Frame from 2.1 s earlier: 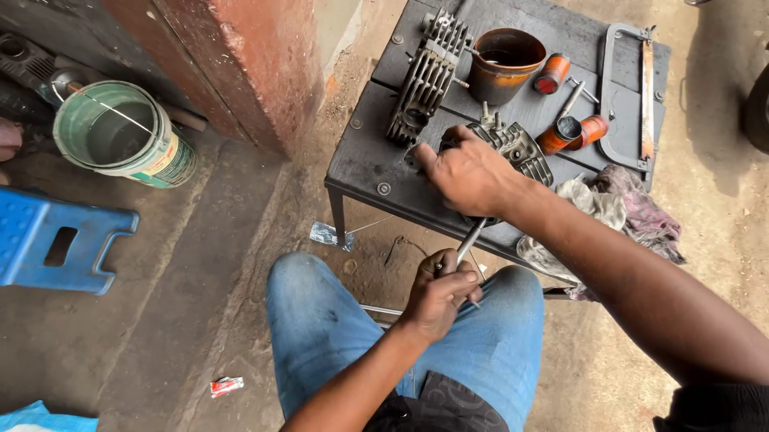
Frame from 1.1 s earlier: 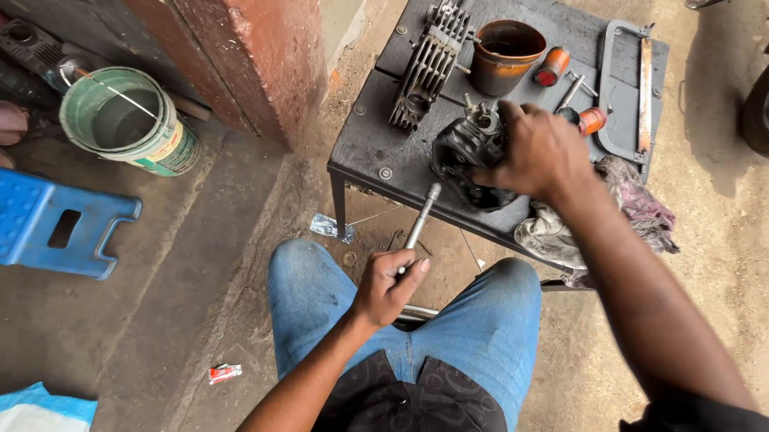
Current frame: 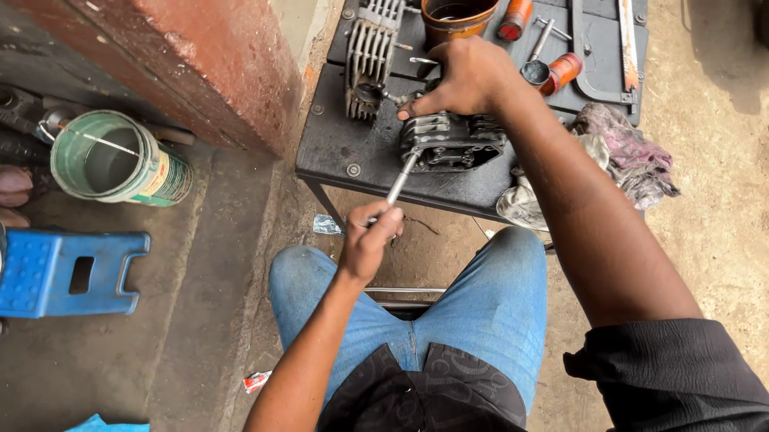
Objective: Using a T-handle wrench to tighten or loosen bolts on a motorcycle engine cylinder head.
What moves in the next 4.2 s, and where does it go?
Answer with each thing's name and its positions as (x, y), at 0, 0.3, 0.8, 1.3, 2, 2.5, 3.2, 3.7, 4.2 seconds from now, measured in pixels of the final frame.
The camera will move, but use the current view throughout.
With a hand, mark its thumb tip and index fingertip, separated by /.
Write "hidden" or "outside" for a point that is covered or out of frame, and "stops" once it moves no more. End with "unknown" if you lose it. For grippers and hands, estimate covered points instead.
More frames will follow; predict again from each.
steel T-handle socket wrench: (398, 187) (395, 183) (402, 182) (401, 188) (399, 193) (399, 191) (395, 195) (403, 192) (418, 174)
metal spanner: hidden hidden hidden hidden (513, 183) (470, 182) (459, 180) (448, 182) (452, 160)
left hand: (395, 214)/(384, 240) (392, 201)/(383, 226) (411, 207)/(399, 227) (384, 194)/(389, 222) (393, 208)/(410, 195) (395, 207)/(410, 193) (370, 228)/(394, 232) (403, 225)/(414, 218) (430, 206)/(420, 205)
right hand: (407, 118)/(435, 66) (404, 116)/(437, 70) (406, 115)/(441, 74) (406, 117)/(436, 64) (497, 183)/(491, 179) (490, 195)/(484, 182) (466, 192)/(465, 180) (455, 185)/(445, 195) (452, 159)/(458, 194)

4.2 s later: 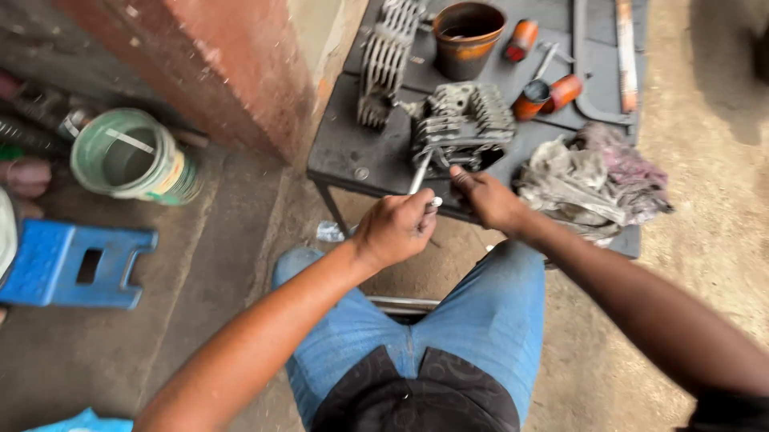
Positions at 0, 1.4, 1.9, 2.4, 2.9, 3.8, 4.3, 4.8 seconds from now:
steel T-handle socket wrench: (418, 180) (400, 195) (399, 194) (395, 197) (385, 191) (380, 196) (389, 199) (389, 204)
finned cylinder head with dark oily cavity: (463, 127) (446, 149) (444, 155) (439, 159) (446, 156) (441, 162) stops
metal spanner: (452, 170) hidden (533, 142) stops
left hand: (428, 211)/(419, 209) (394, 196)/(407, 200) (396, 213)/(386, 212) (386, 207)/(391, 225) (405, 248)/(394, 220) (358, 240)/(355, 208) (390, 261)/(389, 244) (374, 265)/(378, 245)
right hand: (452, 169)/(457, 203) (407, 126)/(446, 69) (402, 138)/(443, 124) (404, 129)/(442, 115) (407, 124)/(455, 114) (411, 119)/(447, 116) stops

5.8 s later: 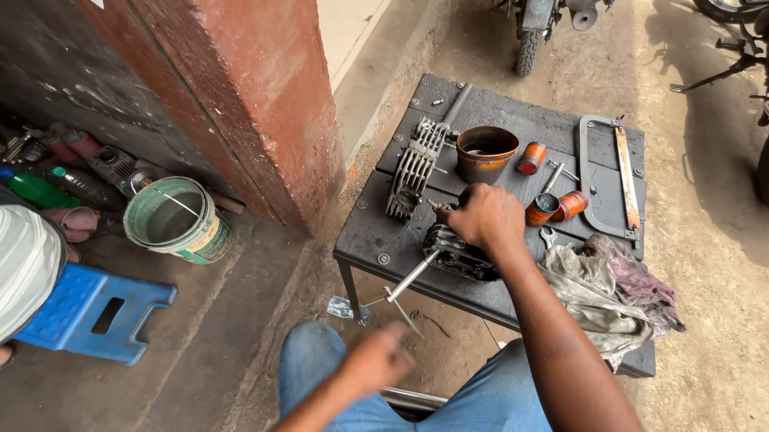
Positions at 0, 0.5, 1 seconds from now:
left hand: (402, 341)/(405, 316) (405, 323)/(414, 299) (379, 319)/(383, 292)

